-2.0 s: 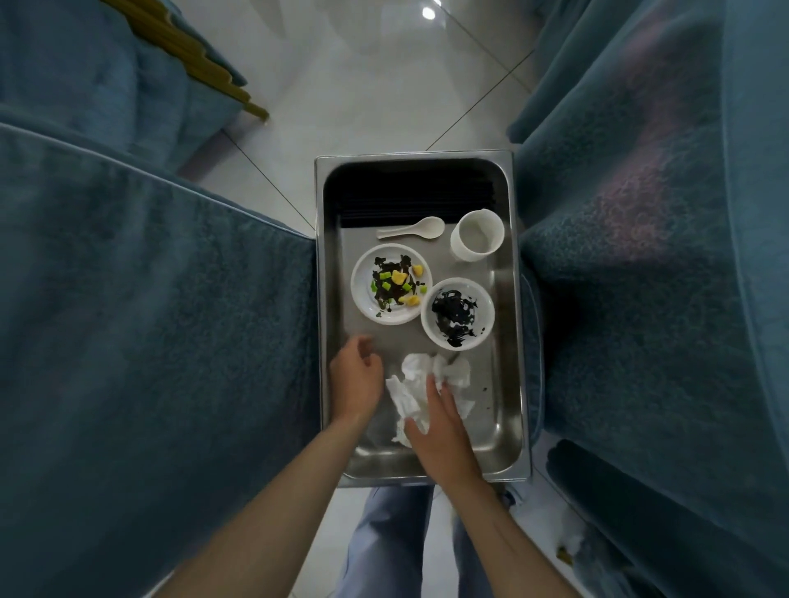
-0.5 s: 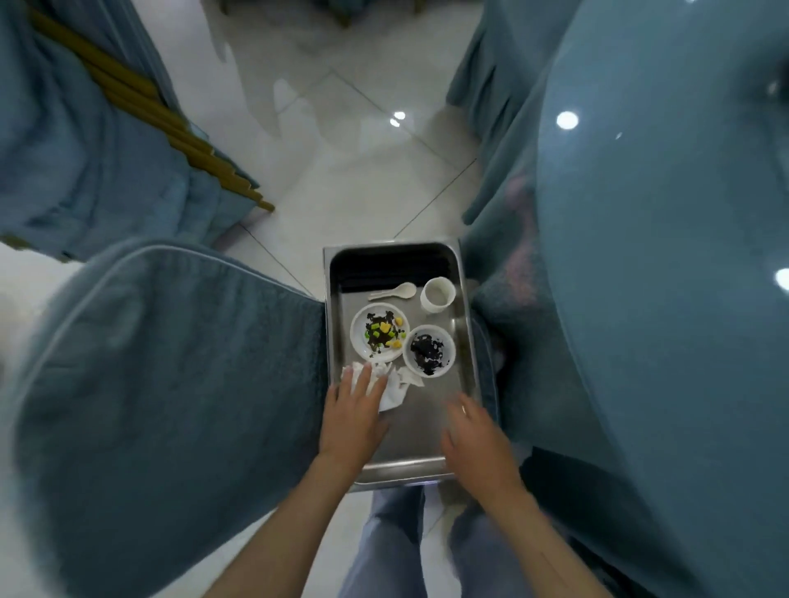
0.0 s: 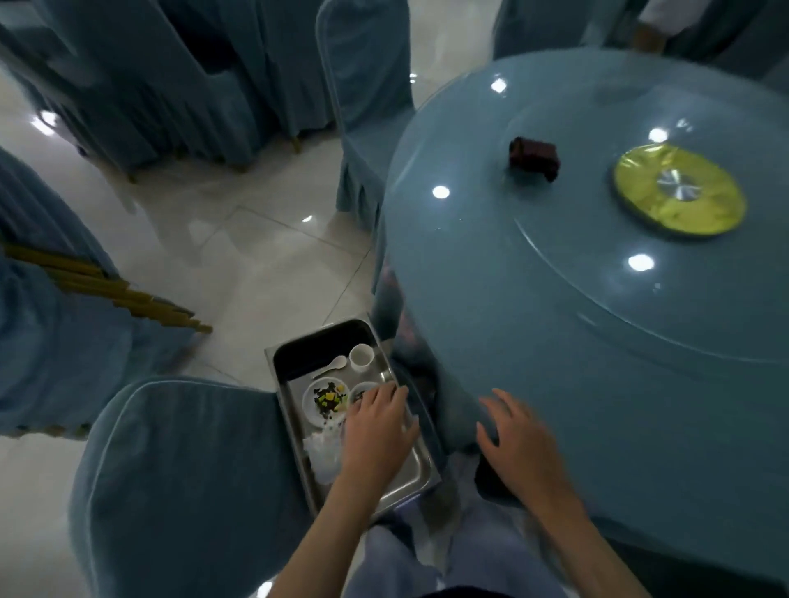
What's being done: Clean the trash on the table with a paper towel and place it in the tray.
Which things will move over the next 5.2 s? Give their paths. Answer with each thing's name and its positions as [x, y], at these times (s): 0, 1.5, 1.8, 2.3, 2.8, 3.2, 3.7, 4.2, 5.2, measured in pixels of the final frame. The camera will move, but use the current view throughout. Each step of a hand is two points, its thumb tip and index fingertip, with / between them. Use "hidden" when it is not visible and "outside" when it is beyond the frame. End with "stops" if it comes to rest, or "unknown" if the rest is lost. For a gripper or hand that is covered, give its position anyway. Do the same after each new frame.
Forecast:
folded white paper napkin: hidden outside outside outside outside outside [762, 289] [752, 291] [663, 340]
glass turntable with gold center: [678, 187] [751, 178] [745, 176] [717, 180] [710, 181] [697, 183] [680, 186] stops
left hand: [419, 414]/[407, 384] [634, 351]/[647, 320] [651, 351]/[665, 326] [599, 339]/[601, 305] [640, 364]/[648, 328] [640, 337]/[641, 318] [700, 305]/[698, 285] [700, 301]/[689, 291] [608, 360]/[588, 312]
right hand: [482, 430]/[486, 404] [728, 391]/[743, 365] [716, 381]/[709, 365] [726, 387]/[753, 357] [718, 386]/[739, 348] [737, 391]/[755, 353] [704, 389]/[719, 348] [698, 392]/[719, 347] [618, 361]/[647, 320]

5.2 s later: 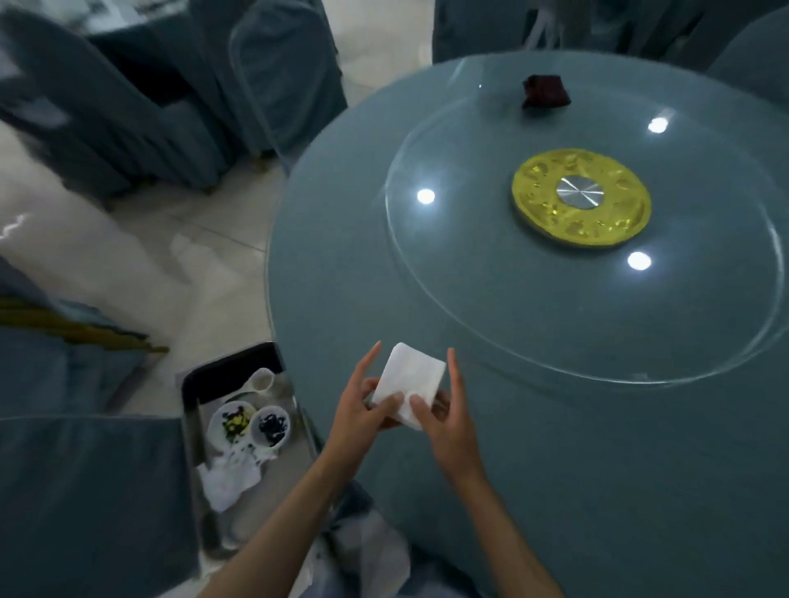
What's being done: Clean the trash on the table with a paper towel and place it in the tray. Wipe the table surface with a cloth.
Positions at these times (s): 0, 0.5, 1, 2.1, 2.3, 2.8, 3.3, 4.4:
folded white paper napkin: [408, 383] [203, 537] [238, 516] [278, 474] [272, 475] [272, 475] [272, 475] hidden
left hand: [401, 399]/[382, 347] [227, 533]/[233, 505] [246, 528]/[242, 515] [280, 511]/[272, 480] [269, 505]/[255, 473] [211, 501]/[218, 467] [329, 451]/[339, 420] [435, 365]/[461, 323]
right hand: [415, 398]/[450, 353] [251, 528]/[248, 511] [270, 515]/[262, 506] [285, 506]/[289, 476] [284, 506]/[282, 478] [292, 511]/[301, 484] [436, 473]/[447, 450] [554, 394]/[596, 362]

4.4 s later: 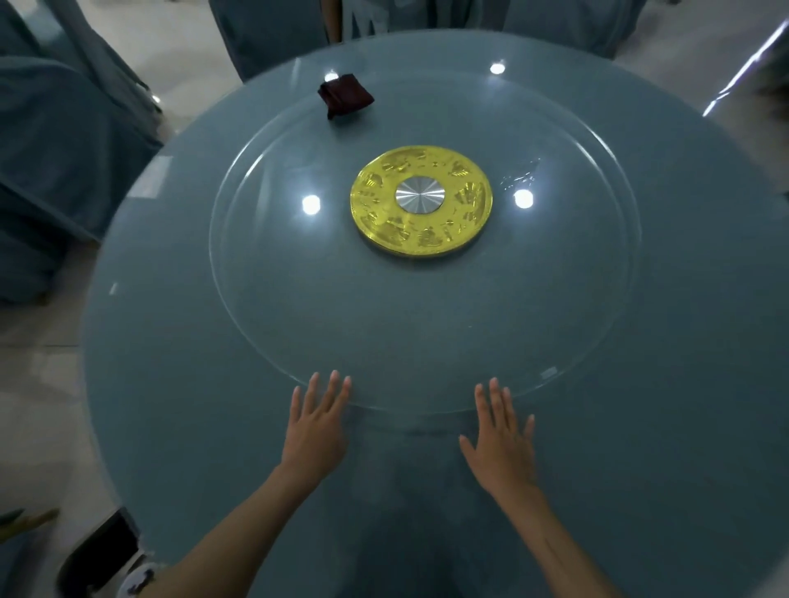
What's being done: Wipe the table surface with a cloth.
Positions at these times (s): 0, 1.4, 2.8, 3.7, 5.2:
glass turntable with gold center: [419, 195] [406, 199] stops
dark red cloth: [345, 95] [345, 95] [343, 319] [403, 352] [422, 384]
left hand: [329, 457]/[342, 393] [311, 418]/[317, 381] [302, 373]/[323, 349] [372, 375]/[372, 375] [334, 379]/[339, 354]
right hand: [459, 435]/[487, 385] [465, 443]/[469, 401] [419, 443]/[432, 397] [477, 437]/[503, 396] [348, 405]/[357, 369]

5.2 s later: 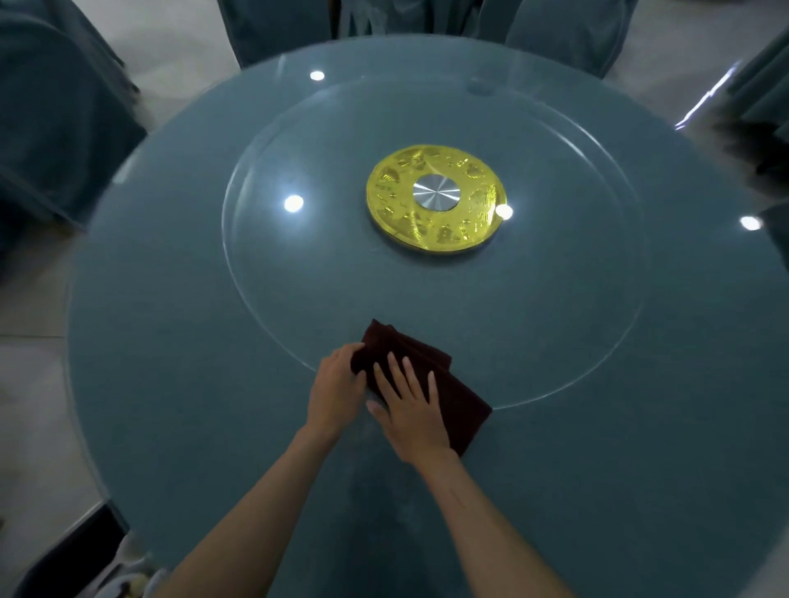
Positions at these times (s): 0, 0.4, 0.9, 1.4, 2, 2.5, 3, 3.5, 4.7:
dark red cloth: [422, 383] [466, 362] [457, 269] [455, 257] [445, 370] [456, 235] [450, 268] [448, 378] [450, 315]
left hand: [357, 373]/[361, 348] [344, 322]/[341, 306] [350, 324]/[347, 304] [353, 338]/[356, 310] [330, 299]/[328, 291] [339, 306]/[333, 291] [360, 317]/[349, 302] [344, 312]/[347, 303] [384, 328]/[390, 318]
right hand: [372, 400]/[380, 363] [434, 374]/[428, 351] [426, 270]/[425, 249] [424, 255]/[422, 235] [414, 378]/[413, 347] [424, 229]/[426, 211] [421, 268]/[419, 247] [416, 386]/[416, 354] [419, 314]/[420, 290]

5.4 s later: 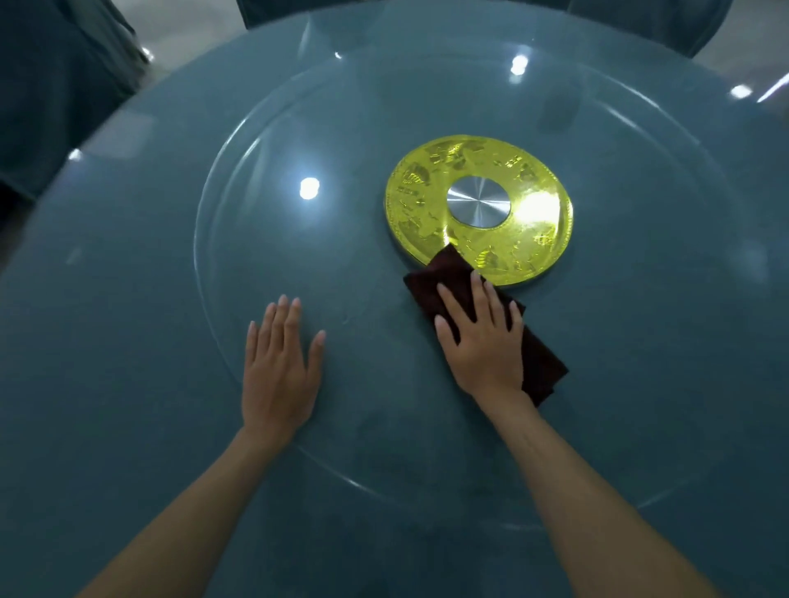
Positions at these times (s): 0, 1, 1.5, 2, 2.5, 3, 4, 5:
dark red cloth: [486, 325] [466, 441] [485, 360] [473, 232] [471, 444] [481, 333] [493, 457] [485, 234]
left hand: [316, 336]/[289, 305] [355, 373]/[339, 343] [326, 331]/[305, 302] [348, 349]/[324, 319] [364, 374]/[356, 345] [339, 352]/[338, 318] [379, 384]/[378, 359] [359, 361]/[351, 332]
right hand: [445, 320]/[450, 288] [419, 438]/[422, 396] [442, 353]/[449, 319] [435, 231]/[439, 208] [423, 444]/[428, 400] [440, 328]/[444, 296] [446, 459]/[446, 416] [449, 231]/[449, 207]

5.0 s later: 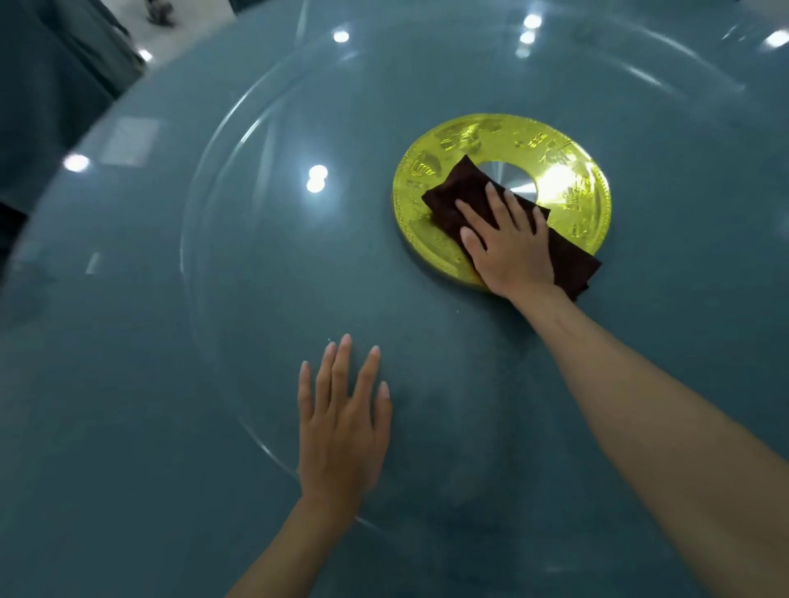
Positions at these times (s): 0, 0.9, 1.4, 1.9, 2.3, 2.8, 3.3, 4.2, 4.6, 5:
glass turntable with gold center: [503, 190] [504, 199] [492, 195] [498, 201] [505, 210] [500, 198] [495, 195] [507, 204] [496, 197] [495, 201]
dark red cloth: [510, 229] [546, 474] [506, 257] [498, 357] [520, 563] [512, 355] [502, 252] [540, 504] [498, 280] [496, 286]
left hand: [374, 386]/[364, 353] [298, 349]/[298, 323] [314, 371]/[316, 343] [351, 402]/[346, 372] [337, 416]/[348, 398] [330, 374]/[331, 339] [354, 392]/[350, 358] [347, 388]/[338, 351] [364, 399]/[353, 361] [389, 415]/[374, 377]
right hand: [468, 229]/[466, 201] [491, 471]/[493, 421] [462, 257]/[465, 225] [451, 359]/[449, 318] [464, 565]/[461, 508] [465, 350]/[467, 311] [457, 249]/[461, 220] [483, 509]/[484, 453] [453, 277]/[457, 246] [451, 285]/[454, 253]

